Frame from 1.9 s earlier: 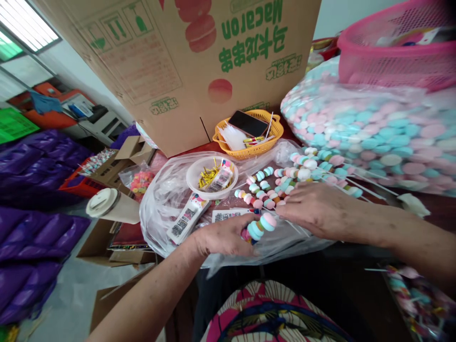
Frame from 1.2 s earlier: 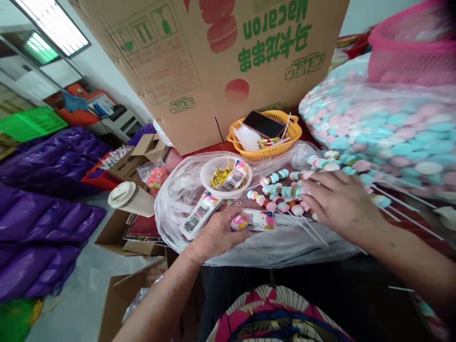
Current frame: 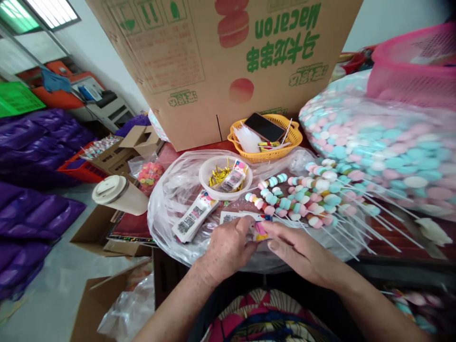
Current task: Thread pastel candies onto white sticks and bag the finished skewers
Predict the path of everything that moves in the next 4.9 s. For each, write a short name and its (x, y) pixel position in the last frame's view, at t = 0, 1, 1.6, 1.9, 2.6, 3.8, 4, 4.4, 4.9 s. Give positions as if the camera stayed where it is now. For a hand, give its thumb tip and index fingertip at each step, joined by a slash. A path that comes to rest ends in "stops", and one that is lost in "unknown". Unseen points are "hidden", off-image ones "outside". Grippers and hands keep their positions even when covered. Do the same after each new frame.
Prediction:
clear printed candy sleeve: (259, 231) (243, 216) (251, 221) (252, 225) (265, 226) (257, 232) (263, 234) (260, 223) (266, 226)
pastel candy skewer with white end candy: hidden (330, 187) (292, 212) (289, 214) (266, 197) (290, 231) (294, 233) (293, 219) (293, 224)
left hand: (251, 242)/(251, 224) (235, 227)/(237, 217) (243, 233)/(245, 222) (255, 249)/(251, 227) (257, 233)/(249, 242) (243, 229)/(246, 230) (247, 228)/(247, 234) (243, 226)/(240, 240) (251, 229)/(249, 244)
right hand: (268, 244)/(252, 229) (350, 185)/(340, 189) (346, 210)/(325, 211) (341, 218)/(322, 212) (262, 233)/(259, 224) (341, 222)/(319, 223) (339, 222)/(317, 222) (342, 215)/(320, 215) (345, 217)/(315, 212)

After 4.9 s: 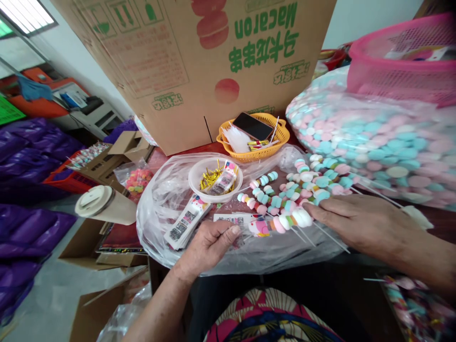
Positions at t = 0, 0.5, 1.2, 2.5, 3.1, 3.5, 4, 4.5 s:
clear printed candy sleeve: (256, 228) (257, 242) (248, 235) (245, 245) (248, 247) (246, 247) (242, 241) (247, 233)
pastel candy skewer with white end candy: (284, 223) (273, 233) hidden (262, 238) (256, 243) (257, 244) (254, 238) (257, 233)
left hand: (241, 232)/(240, 248) (276, 265)/(269, 257) (264, 259)/(267, 225) (255, 266)/(252, 256) (268, 278)/(255, 262) (259, 273)/(254, 261) (248, 265)/(251, 247) (249, 248)/(231, 232)

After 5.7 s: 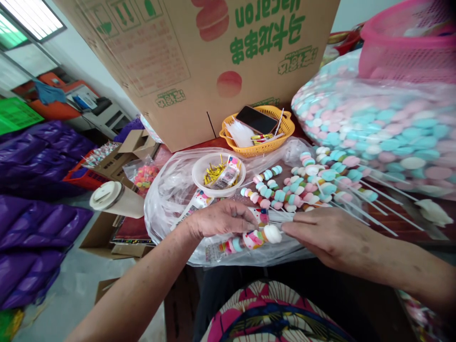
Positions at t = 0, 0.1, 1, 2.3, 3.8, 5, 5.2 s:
clear printed candy sleeve: (237, 244) (239, 243) (257, 231) (259, 232) (251, 235) (247, 236) (248, 237)
pastel candy skewer with white end candy: (251, 239) (251, 240) (263, 231) (263, 228) (260, 231) stops
left hand: (257, 230)/(258, 232) (260, 229)/(259, 233) (268, 251)/(263, 237) (261, 250)/(268, 239) (276, 254)/(284, 221) (271, 251)/(268, 235) (274, 253)/(269, 238)
right hand: (300, 231)/(287, 238) (298, 232)/(285, 238) (287, 237)/(281, 233) (276, 221)/(286, 224) (300, 218)/(293, 228) (282, 219)/(279, 225) (276, 227)/(275, 227)

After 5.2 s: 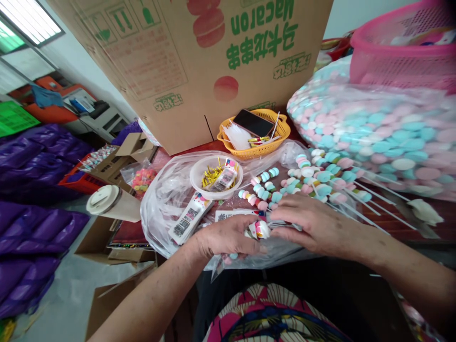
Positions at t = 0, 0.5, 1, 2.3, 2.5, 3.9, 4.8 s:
clear printed candy sleeve: (246, 239) (252, 233) (246, 255) (249, 266) (247, 268) (248, 246) (246, 236)
pastel candy skewer with white end candy: (254, 232) (257, 230) (248, 248) (248, 259) (248, 261) (251, 246) (249, 236)
left hand: (271, 254)/(267, 240) (265, 250)/(273, 237) (271, 241)/(269, 216) (257, 223)/(253, 226) (261, 227)/(254, 229) (247, 267)/(249, 249) (247, 250)/(258, 245)
right hand: (273, 229)/(272, 229) (270, 226)/(278, 223) (271, 224)/(264, 231) (260, 237)/(261, 245) (262, 240)/(261, 249) (271, 246)/(263, 246) (268, 234)/(259, 240)

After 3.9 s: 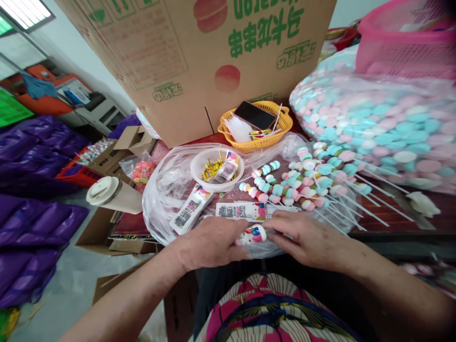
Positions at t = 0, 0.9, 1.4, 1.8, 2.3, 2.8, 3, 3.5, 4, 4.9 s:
clear printed candy sleeve: (249, 236) (248, 225) (253, 228) (253, 227) (246, 220) (226, 215) (224, 217) (217, 219) (222, 221) (240, 235)
pastel candy skewer with white end candy: (252, 236) (251, 225) (254, 228) (255, 226) (248, 220) (227, 215) (226, 218) (219, 219) (224, 221) (242, 231)
left hand: (249, 255)/(250, 239) (249, 239)/(260, 234) (264, 239)/(258, 235) (252, 224)/(256, 231) (243, 206)/(246, 212) (232, 230)/(234, 232) (228, 233)/(231, 235) (228, 237)/(229, 240) (232, 237)/(236, 236) (253, 215)/(258, 221)
right hand: (272, 236)/(264, 236) (270, 224)/(260, 229) (263, 224)/(265, 234) (273, 221)/(270, 231) (266, 224)/(261, 233) (258, 235)/(250, 241) (254, 240)/(247, 250) (248, 245)/(240, 255) (254, 236)/(240, 237) (260, 215)/(262, 223)

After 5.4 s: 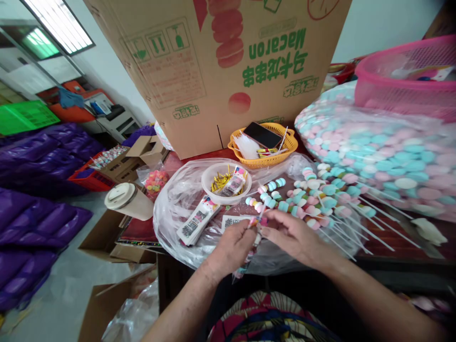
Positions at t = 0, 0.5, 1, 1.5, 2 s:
clear printed candy sleeve: (247, 251) (238, 254) (203, 231) (201, 236) (202, 240)
pastel candy skewer with white end candy: (249, 246) (240, 250) (202, 231) (201, 233) (202, 238)
left hand: (256, 229)/(259, 242) (252, 229)/(254, 241) (235, 239)/(240, 239) (205, 218)/(209, 225) (205, 220)/(209, 227)
right hand: (267, 224)/(273, 229) (264, 213)/(250, 209) (242, 232)/(250, 250) (223, 184)/(224, 187) (218, 182)/(220, 186)

